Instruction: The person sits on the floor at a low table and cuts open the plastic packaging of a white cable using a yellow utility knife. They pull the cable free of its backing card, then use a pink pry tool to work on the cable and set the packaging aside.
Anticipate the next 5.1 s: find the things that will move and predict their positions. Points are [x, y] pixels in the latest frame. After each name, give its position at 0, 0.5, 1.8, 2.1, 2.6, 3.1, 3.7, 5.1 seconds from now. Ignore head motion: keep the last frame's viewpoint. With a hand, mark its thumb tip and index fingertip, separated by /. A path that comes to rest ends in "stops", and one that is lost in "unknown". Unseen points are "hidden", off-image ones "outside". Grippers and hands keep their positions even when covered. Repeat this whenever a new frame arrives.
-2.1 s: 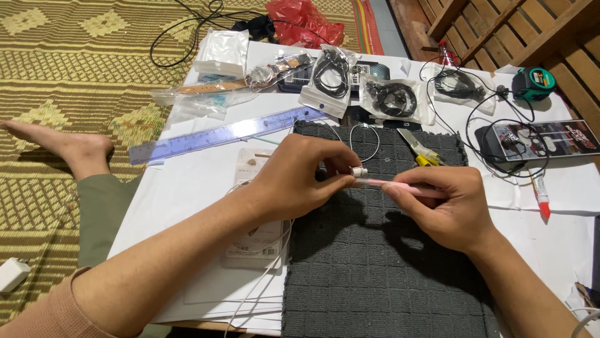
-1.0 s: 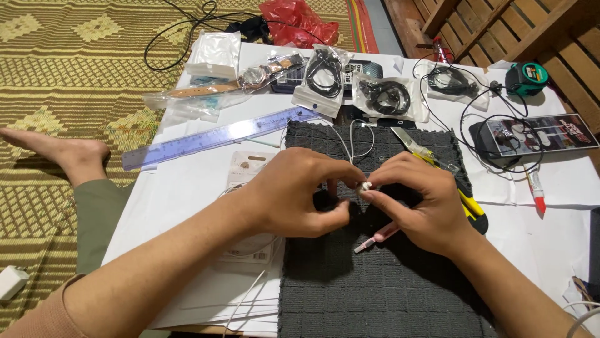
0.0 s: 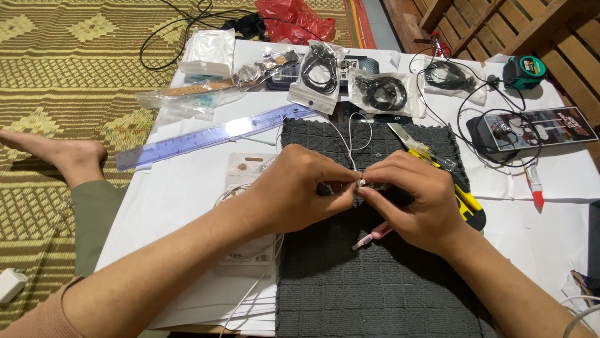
white earphone cable: [361, 181] [360, 177] [372, 176] [374, 175] [375, 174] [364, 175] [357, 165] [371, 178]
yellow and black utility knife: [458, 192] [458, 192] [458, 192] [458, 192] [458, 192] [458, 192] [458, 192] [408, 184]
cable packaging card: [246, 208] [246, 208] [246, 208] [243, 212] [239, 190] stops
left hand: [350, 193]/[362, 183] [345, 182]/[355, 179] [288, 223]/[295, 206] [268, 204]/[270, 198] [344, 187]/[355, 143] [357, 184]/[367, 175] [358, 170]/[335, 182] [379, 197]/[357, 163]
right hand: [365, 193]/[365, 182] [364, 186]/[360, 178] [376, 191]/[374, 174] [377, 189]/[377, 173] [379, 188]/[378, 172] [383, 191]/[377, 180] [442, 180]/[456, 152] [377, 182]/[372, 178]

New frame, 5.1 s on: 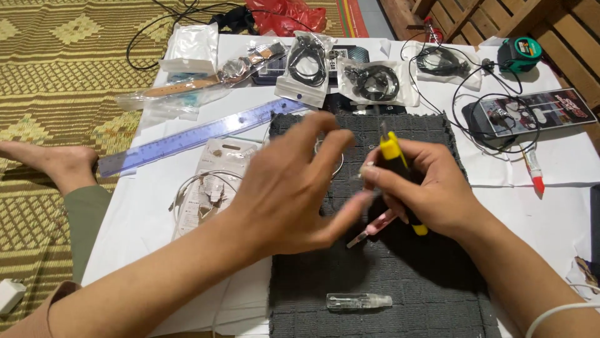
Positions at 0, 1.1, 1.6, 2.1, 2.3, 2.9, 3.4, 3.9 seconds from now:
white earphone cable: [364, 172] [378, 170] [372, 184] [359, 173] [358, 172] [358, 170] [356, 173] [358, 180]
yellow and black utility knife: [400, 177] [410, 171] [412, 180] [425, 214] [422, 219] [422, 225] [420, 224] [425, 226]
small clear spray bottle: [359, 301] [347, 186] [306, 137] stops
left hand: [370, 192]/[345, 157] [372, 206]/[372, 145] [370, 200]/[380, 172] [360, 188]/[367, 167] [361, 188]/[369, 164] [358, 185]/[367, 165] [358, 187]/[366, 175] [360, 195]/[369, 183]
right hand: [370, 176]/[365, 172] [381, 179]/[376, 170] [379, 191]/[383, 184] [405, 194]/[397, 200] [401, 202]/[392, 205] [397, 196]/[379, 199] [393, 199]/[367, 189] [394, 205]/[366, 201]

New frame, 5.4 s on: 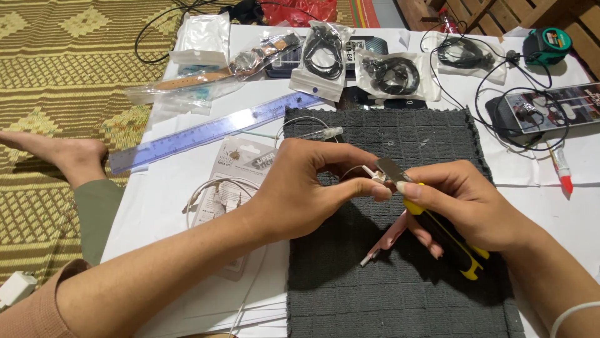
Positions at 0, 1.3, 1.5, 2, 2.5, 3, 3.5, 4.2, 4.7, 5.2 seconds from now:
yellow and black utility knife: [436, 225] [427, 225] [428, 225] [432, 226] [431, 227] [425, 224] [427, 221] [424, 224] [423, 227] [432, 215]
left hand: [380, 193]/[387, 178] [373, 190]/[382, 181] [375, 193]/[380, 188] [377, 198]/[383, 196] [378, 197]/[383, 196] [383, 193]/[394, 177] [383, 196]/[384, 187] [378, 193]/[382, 188] [374, 190]/[382, 182] [377, 190]/[389, 164]
right hand: [406, 190]/[385, 204] [400, 190]/[380, 196] [401, 185]/[384, 200] [398, 189]/[385, 213] [398, 190]/[384, 213] [400, 187]/[382, 207] [403, 180]/[389, 202] [394, 183]/[383, 210] [392, 188]/[377, 213] [414, 168]/[395, 199]

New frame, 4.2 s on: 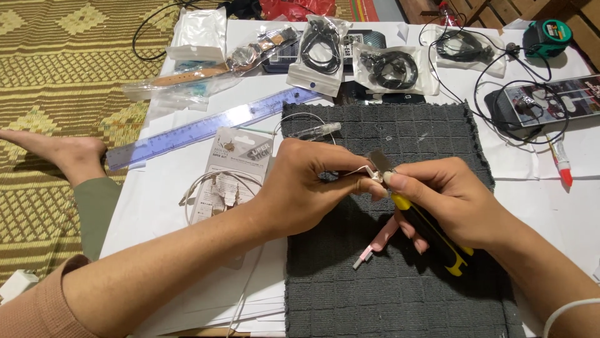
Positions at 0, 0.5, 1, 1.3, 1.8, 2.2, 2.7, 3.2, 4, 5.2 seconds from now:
white earphone cable: [375, 175] [364, 169] [380, 170] [389, 174] [392, 171] [394, 174] [390, 181] [384, 187] [390, 188] [389, 170]
yellow and black utility knife: [423, 220] [422, 224] [431, 211] [435, 199] [436, 200] [435, 200] [432, 202] [430, 209] [433, 204] [448, 209]
left hand: [376, 189]/[380, 184] [373, 186]/[380, 178] [376, 186]/[387, 159] [384, 189]/[399, 167] [382, 184]/[399, 168] [381, 188]/[400, 166] [377, 195]/[378, 185] [370, 194]/[372, 187] [383, 200]/[389, 177] [379, 188]/[402, 169]
right hand: [393, 180]/[382, 207] [390, 184]/[376, 209] [413, 163]/[394, 196] [404, 187]/[394, 172] [404, 180]/[392, 173] [401, 183]/[390, 176] [397, 192]/[389, 185] [392, 195]/[392, 196] [400, 184]/[395, 191] [420, 189]/[409, 212]

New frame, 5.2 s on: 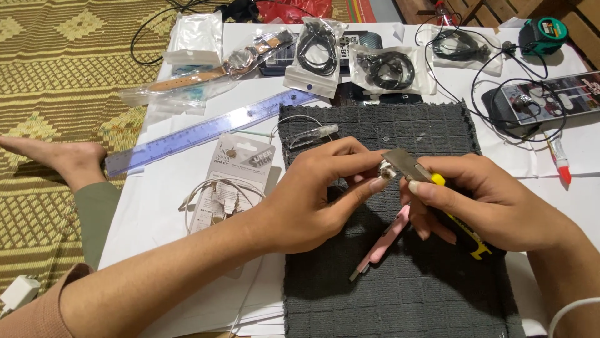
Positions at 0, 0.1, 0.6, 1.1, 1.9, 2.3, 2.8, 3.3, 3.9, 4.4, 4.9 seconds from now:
white earphone cable: [386, 170] [387, 169] [380, 165] [374, 166] [374, 171] [372, 171] [370, 172] [367, 173] [366, 169] [370, 169] [372, 178]
yellow and black utility knife: [446, 208] [446, 209] [441, 212] [438, 212] [434, 221] [432, 223] [430, 223] [424, 229] [417, 228] [417, 226] [418, 223]
left hand: [376, 189]/[399, 169] [377, 188]/[398, 170] [374, 182]/[391, 159] [375, 179]/[390, 165] [374, 187]/[389, 172] [373, 182]/[388, 169] [372, 183]/[385, 174] [369, 183]/[375, 183] [367, 179]/[373, 174] [368, 182]/[377, 170] [369, 174]/[379, 178]
right hand: [417, 189]/[407, 212] [416, 188]/[406, 211] [410, 185]/[401, 211] [411, 184]/[394, 200] [407, 189]/[400, 219] [406, 190]/[397, 220] [403, 191]/[386, 214] [395, 193]/[396, 224] [392, 185]/[393, 221] [395, 182]/[393, 218] [397, 183]/[392, 219]

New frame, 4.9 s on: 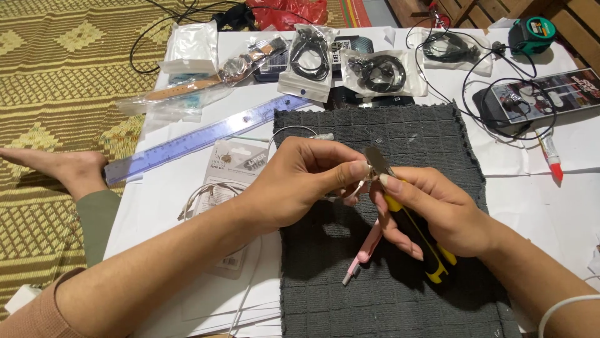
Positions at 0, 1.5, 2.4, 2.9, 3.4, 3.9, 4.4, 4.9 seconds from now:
white earphone cable: [365, 177] [355, 170] [351, 177] [351, 173] [355, 173] [354, 175] [354, 172] [369, 169]
yellow and black utility knife: [412, 220] [407, 218] [405, 225] [398, 225] [403, 219] [403, 221] [403, 220] [414, 198]
left hand: [362, 173]/[372, 177] [350, 149]/[367, 177] [350, 154]/[354, 190] [348, 152]/[365, 183] [354, 156]/[361, 184] [349, 155]/[368, 180] [350, 155]/[365, 182] [363, 167]/[370, 172]
right hand: [390, 181]/[386, 216] [384, 180]/[385, 215] [375, 187]/[380, 224] [375, 184]/[380, 222] [379, 181]/[372, 209] [377, 181]/[370, 218] [377, 182]/[372, 215] [377, 179]/[375, 184]

